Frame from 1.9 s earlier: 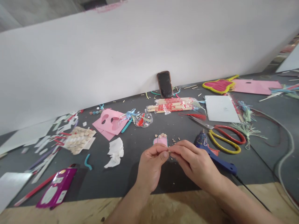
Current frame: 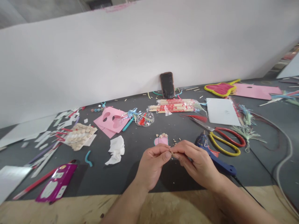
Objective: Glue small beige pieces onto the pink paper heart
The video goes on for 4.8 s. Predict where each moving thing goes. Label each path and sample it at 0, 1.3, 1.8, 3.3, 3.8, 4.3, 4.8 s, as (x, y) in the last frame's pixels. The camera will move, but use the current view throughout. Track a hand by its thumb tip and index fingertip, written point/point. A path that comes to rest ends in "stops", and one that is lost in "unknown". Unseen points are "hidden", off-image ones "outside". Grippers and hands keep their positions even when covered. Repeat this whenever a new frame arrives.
blue hot glue gun: (209, 152) (209, 152) (209, 152) (218, 153) (231, 147) (225, 148) (225, 148)
small beige piece: (172, 152) (171, 155) (173, 155) (170, 163) (173, 161) (178, 164) (183, 167)
left hand: (173, 151)/(174, 155) (172, 153)/(174, 158) (172, 154)/(173, 156) (167, 165)/(169, 163) (169, 156)/(174, 156) (170, 164)/(177, 173) (180, 162)/(178, 163)
right hand: (177, 152)/(168, 152) (174, 155)/(169, 154) (184, 147)/(182, 135) (223, 163)/(220, 149) (240, 155)/(231, 153) (232, 156)/(225, 152) (233, 158)/(222, 152)

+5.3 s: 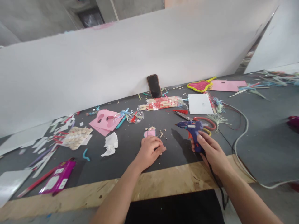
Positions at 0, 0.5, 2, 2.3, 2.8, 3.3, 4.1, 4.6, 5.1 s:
blue hot glue gun: (193, 129) (195, 129) (192, 126) (170, 123) (169, 123) (172, 116) (174, 117) (169, 124) (179, 112)
left hand: (165, 146)/(165, 150) (159, 141)/(162, 143) (159, 140)/(161, 138) (159, 138)/(155, 131) (162, 140)/(155, 132) (171, 150)/(161, 128) (165, 142)/(158, 127) (144, 146)/(146, 141) (152, 136)/(153, 136)
right hand: (196, 134)/(193, 133) (199, 138)/(195, 135) (187, 137)/(189, 133) (166, 140)/(169, 130) (163, 138)/(166, 129) (166, 126)/(169, 124) (169, 127)/(173, 126) (167, 132)/(167, 127) (175, 120)/(176, 120)

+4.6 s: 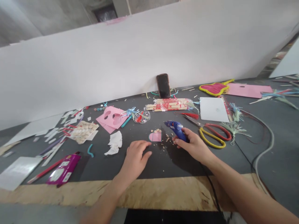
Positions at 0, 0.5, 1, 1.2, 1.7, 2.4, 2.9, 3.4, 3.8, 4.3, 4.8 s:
blue hot glue gun: (178, 129) (191, 117) (196, 115) (193, 117) (195, 117) (191, 119) (184, 133) (182, 135) stops
small beige piece: hidden hidden hidden hidden hidden (163, 138) (155, 135) stops
left hand: (148, 150)/(151, 144) (157, 140)/(159, 140) (165, 134)/(167, 134) (170, 132)/(174, 133) (169, 132)/(172, 135) (163, 137)/(160, 135) (153, 134)/(150, 133) stops
right hand: (175, 139)/(175, 133) (185, 126)/(186, 125) (190, 123)/(191, 123) (189, 125)/(190, 124) (190, 125)/(191, 125) (190, 131)/(192, 132) (182, 136)/(181, 146) (179, 139)/(180, 149) stops

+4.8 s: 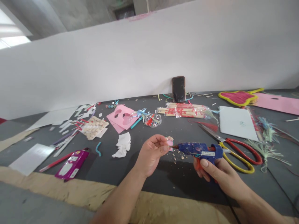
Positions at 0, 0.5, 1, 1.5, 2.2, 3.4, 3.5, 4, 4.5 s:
blue hot glue gun: (203, 152) (203, 152) (203, 152) (203, 152) (203, 152) (206, 149) (205, 147) (206, 146) (205, 144)
right hand: (199, 159)/(199, 171) (199, 159)/(200, 171) (199, 158)/(201, 173) (199, 158)/(201, 173) (199, 157)/(202, 174) (202, 156)/(197, 162) (202, 155)/(196, 159) (205, 150)/(196, 155) (205, 146)/(197, 155)

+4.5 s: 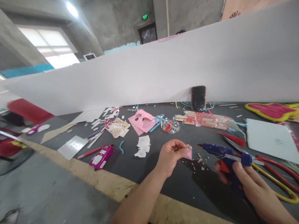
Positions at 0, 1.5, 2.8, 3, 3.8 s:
blue hot glue gun: (229, 157) (227, 163) (226, 163) (226, 164) (255, 150)
right hand: (229, 160)/(220, 168) (233, 168)/(224, 182) (231, 168)/(225, 184) (232, 169)/(224, 184) (244, 155)/(248, 142)

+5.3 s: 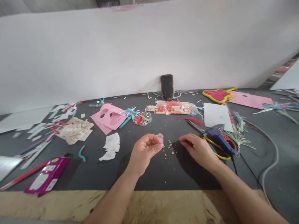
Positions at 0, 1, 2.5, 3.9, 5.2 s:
small beige piece: (163, 145) (165, 147) (171, 155) stops
left hand: (162, 144)/(159, 142) (166, 146)/(163, 145) (170, 155)/(169, 149) (172, 155)/(169, 146) (173, 156)/(169, 146)
right hand: (183, 141)/(179, 141) (176, 149)/(174, 149) (175, 155)/(171, 157) stops

